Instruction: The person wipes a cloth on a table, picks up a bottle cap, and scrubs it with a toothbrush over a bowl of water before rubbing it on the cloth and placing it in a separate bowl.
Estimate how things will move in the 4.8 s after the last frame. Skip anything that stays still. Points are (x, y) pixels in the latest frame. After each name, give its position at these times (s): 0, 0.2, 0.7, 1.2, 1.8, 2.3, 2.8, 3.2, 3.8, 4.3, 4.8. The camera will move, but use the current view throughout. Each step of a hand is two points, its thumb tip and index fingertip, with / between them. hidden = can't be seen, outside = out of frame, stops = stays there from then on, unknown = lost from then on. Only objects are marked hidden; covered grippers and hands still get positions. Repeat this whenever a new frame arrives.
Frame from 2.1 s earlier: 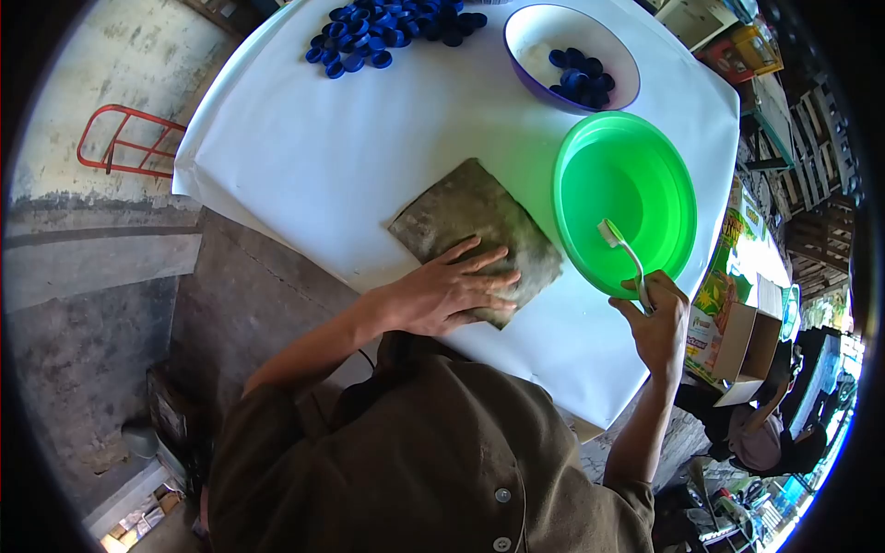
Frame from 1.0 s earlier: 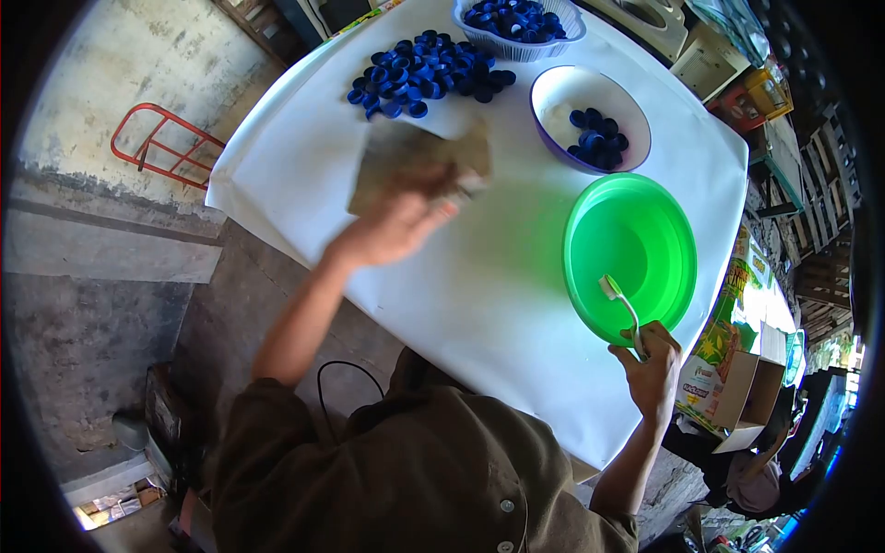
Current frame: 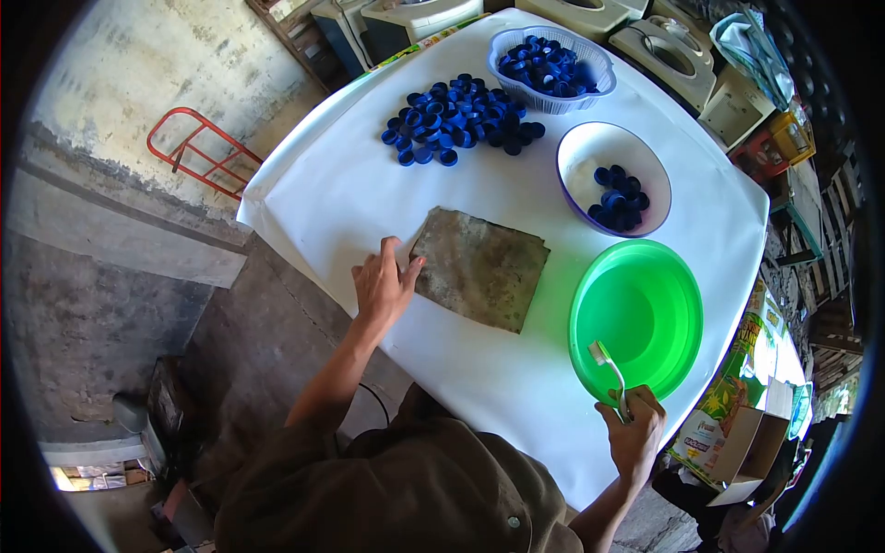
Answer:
white and green toothbrush: (618, 377) (613, 375) (602, 376) (654, 369) (664, 332) (633, 330) (665, 332) (663, 340) stops
blue bottle cap: hidden hidden (446, 156) (617, 279) (624, 319) (648, 300) (648, 295) stops
left hand: (419, 261)/(400, 244) (424, 266)/(402, 251) (452, 168)/(449, 162) (611, 295)/(637, 261) (610, 319)/(625, 309) (638, 310)/(659, 295) (645, 286)/(646, 283) (652, 271)/(655, 288) (651, 275)/(651, 293) (646, 278)/(657, 276) (643, 293)/(656, 278)
right hand: (601, 411)/(617, 402) (596, 410)/(612, 401) (587, 407)/(604, 404) (622, 400)/(640, 398) (655, 356)/(664, 344) (622, 346)/(633, 347) (653, 350)/(655, 351) (656, 362)/(666, 352) (646, 362)/(653, 353) (644, 356)/(651, 356) (651, 358)/(656, 352)

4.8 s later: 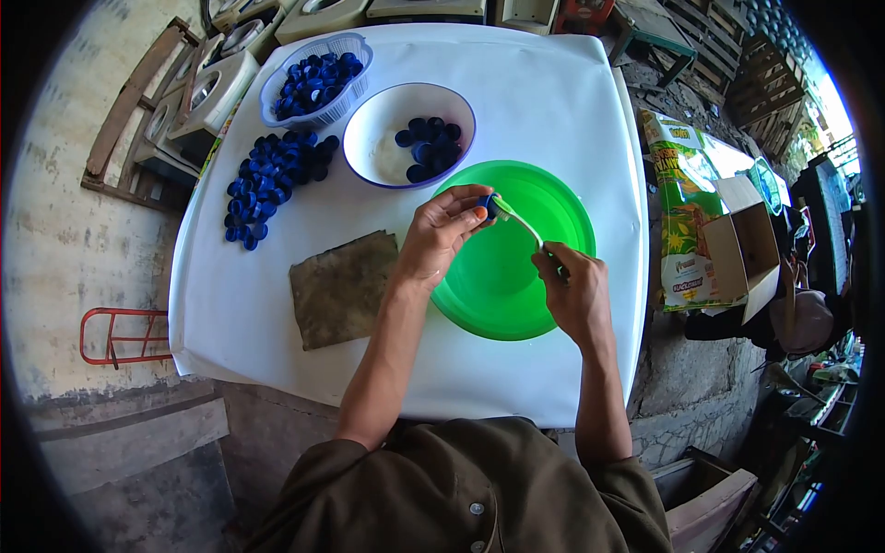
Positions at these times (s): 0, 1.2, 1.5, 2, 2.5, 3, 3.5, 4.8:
blue bottle cap: (488, 206) (491, 211) (491, 209) (490, 211) (491, 213) (484, 202) (489, 259) (482, 207)
left hand: (479, 212)/(487, 189) (477, 207)/(488, 189) (478, 209)/(492, 190) (477, 207)/(491, 193) (479, 211)/(490, 193) (485, 220)/(488, 190) (481, 260)/(485, 240) (483, 218)/(486, 188)

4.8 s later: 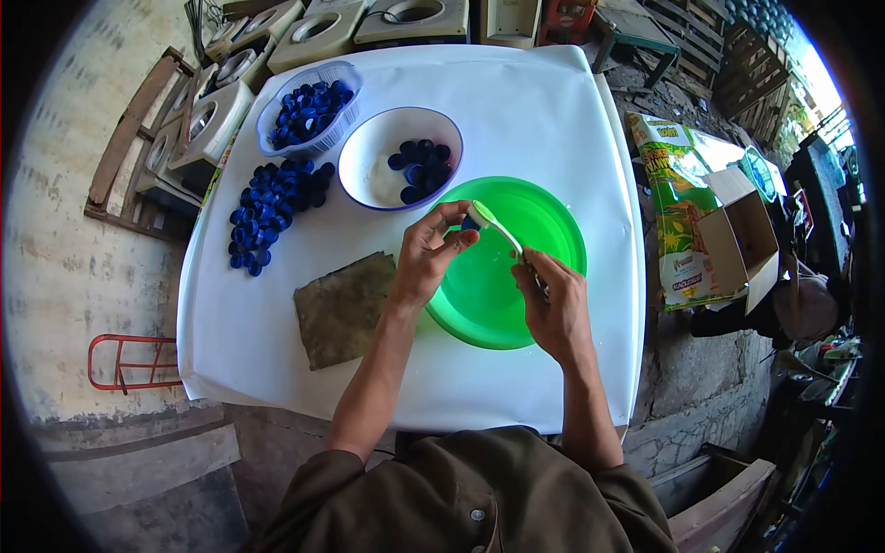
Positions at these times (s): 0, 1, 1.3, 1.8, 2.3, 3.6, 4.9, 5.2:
white and green toothbrush: (516, 247) (513, 245) (506, 250) (497, 255) (500, 257) (506, 256) (525, 265) (533, 267)
blue bottle cap: (472, 223) (460, 220) (462, 220) (459, 218) (459, 221) (460, 221) (482, 245) (471, 242)
left hand: (473, 233)/(475, 204) (459, 220)/(465, 201) (463, 218)/(471, 195) (456, 221)/(456, 198) (455, 224)/(449, 205) (456, 222)/(452, 203) (481, 244)/(465, 204) (466, 240)/(482, 227)
right hand: (517, 270)/(521, 254) (505, 280)/(508, 258) (505, 280)/(509, 256) (498, 284)/(501, 261) (499, 283)/(504, 261) (500, 286)/(508, 265) (526, 294)/(531, 275) (537, 294)/(541, 278)

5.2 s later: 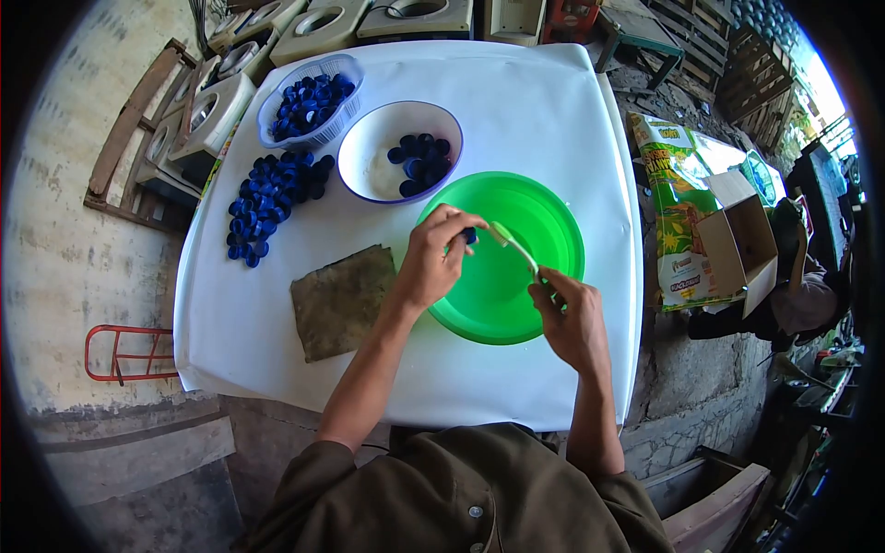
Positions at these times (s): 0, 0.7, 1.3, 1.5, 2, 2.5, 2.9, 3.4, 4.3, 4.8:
white and green toothbrush: (531, 263) (518, 258) (534, 250) (528, 245) (517, 248) (523, 256) (525, 252) (553, 242) (542, 242) (525, 246)
blue bottle cap: (469, 236) (485, 244) (473, 214) (482, 216) (481, 222) (472, 214) (479, 224) (494, 234) (414, 150) hidden
left hand: (464, 234)/(480, 222) (491, 252)/(492, 239) (464, 216)/(468, 198) (471, 219)/(472, 202) (473, 226)/(470, 199) (471, 227)/(461, 200) (478, 236)/(469, 211) (496, 243)/(491, 228) (424, 155)/(410, 141) (429, 135)/(416, 109)
right hand: (534, 290)/(539, 274) (519, 271)/(525, 265) (535, 270)/(542, 261) (523, 272)/(532, 265) (514, 278)/(523, 258) (520, 284)/(528, 266) (523, 282)/(532, 267) (550, 270)/(559, 261) (539, 270)/(546, 259) (525, 276)/(531, 264)

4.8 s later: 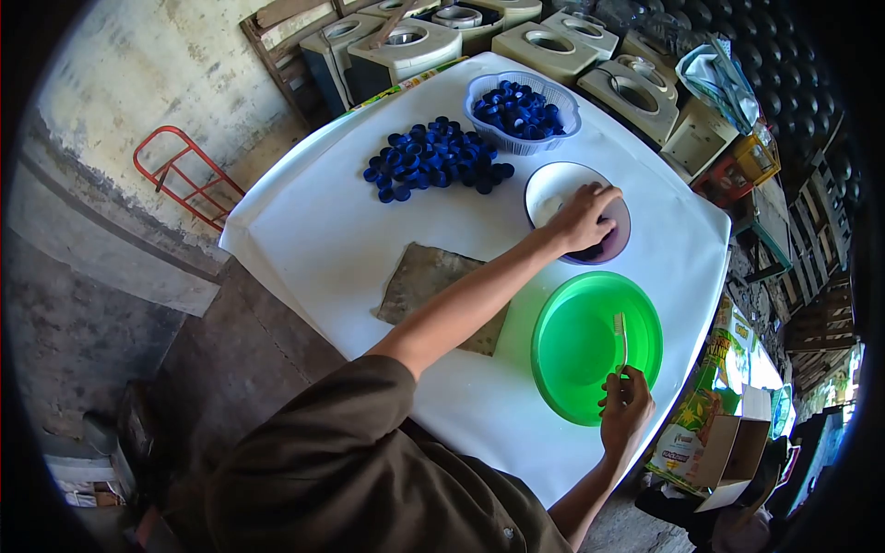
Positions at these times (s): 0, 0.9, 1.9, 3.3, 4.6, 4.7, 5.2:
blue bottle cap: hidden (427, 157) hidden (595, 342) (615, 315) stops
left hand: (612, 222)/(619, 196) (437, 161)/(433, 157) (568, 350)/(579, 340) (582, 349)/(598, 335) (616, 300)/(626, 311) (619, 303)/(628, 315) (617, 314)/(628, 310)

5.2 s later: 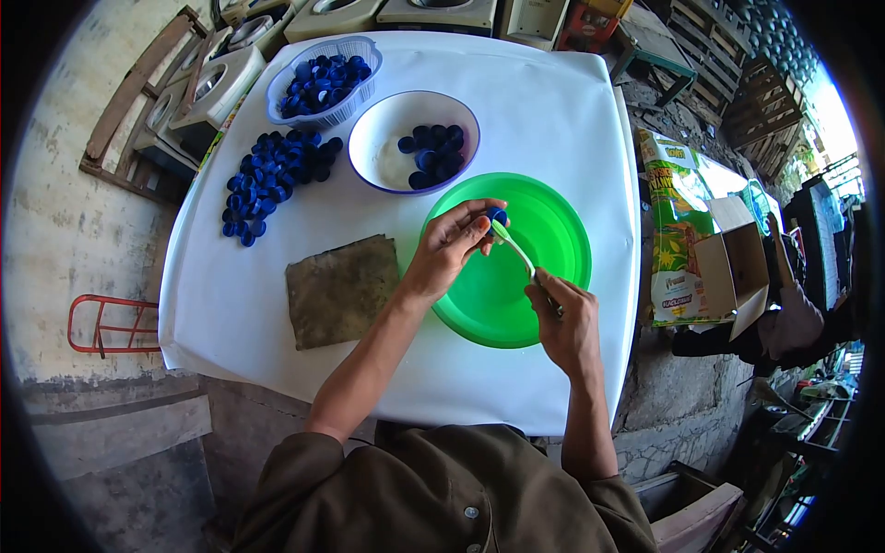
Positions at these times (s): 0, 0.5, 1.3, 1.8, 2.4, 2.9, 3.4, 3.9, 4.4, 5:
white and green toothbrush: (528, 264) (530, 261) (540, 263) (535, 266) (535, 267) (532, 269) (534, 268) (550, 270) (539, 260) (519, 260)
blue bottle cap: (496, 218) (497, 219) (497, 228) (499, 225) (499, 224) (500, 224) (498, 222) (495, 219) (478, 224) (491, 227)
left hand: (489, 219)/(504, 206) (486, 218)/(501, 205) (485, 225)/(497, 209) (486, 230)/(499, 211) (484, 229)/(498, 209) (485, 233)/(494, 210) (487, 233)/(497, 208) (493, 235)/(499, 205) (474, 220)/(486, 206) (484, 226)/(486, 210)
right hand: (530, 289)/(533, 271) (533, 287)/(537, 269) (542, 286)/(546, 269) (538, 293)/(540, 277) (537, 294)/(540, 277) (534, 294)/(538, 279) (535, 294)/(539, 278) (551, 297)/(548, 293) (532, 295)/(535, 286) (516, 293)/(524, 272)

